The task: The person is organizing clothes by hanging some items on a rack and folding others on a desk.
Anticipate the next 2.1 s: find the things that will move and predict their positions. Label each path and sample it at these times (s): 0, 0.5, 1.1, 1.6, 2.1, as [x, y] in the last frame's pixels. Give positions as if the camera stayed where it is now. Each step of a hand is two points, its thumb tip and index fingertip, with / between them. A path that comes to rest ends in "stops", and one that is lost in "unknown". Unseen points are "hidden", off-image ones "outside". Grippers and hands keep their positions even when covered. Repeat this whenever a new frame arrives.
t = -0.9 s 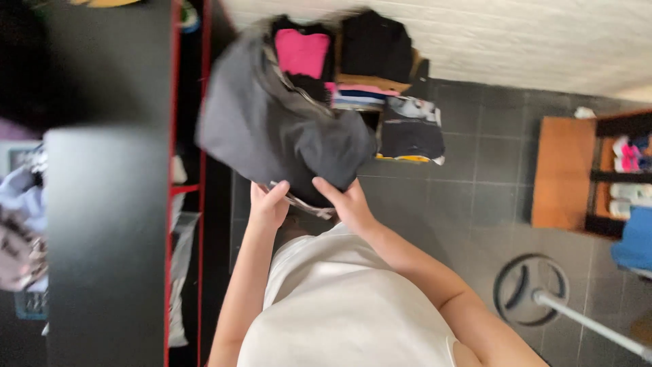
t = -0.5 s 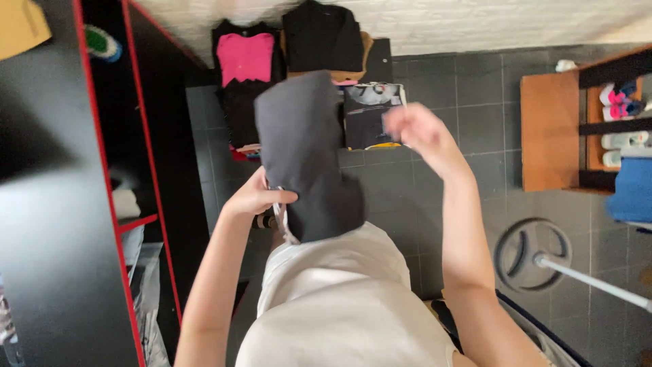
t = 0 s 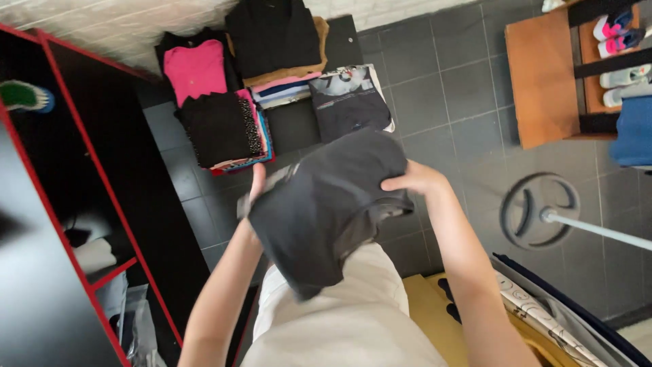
dark gray folded garment: [326, 206] [358, 176] [347, 93] [344, 96] [346, 99]
left hand: [284, 190]/[313, 178] [335, 178]/[325, 174] [328, 104]/[317, 102] [325, 117]/[315, 111] [326, 134]/[317, 130]
right hand: [375, 189]/[379, 158] [380, 170]/[388, 156] [373, 82]/[380, 73] [366, 95]/[375, 93] [381, 103]/[385, 100]

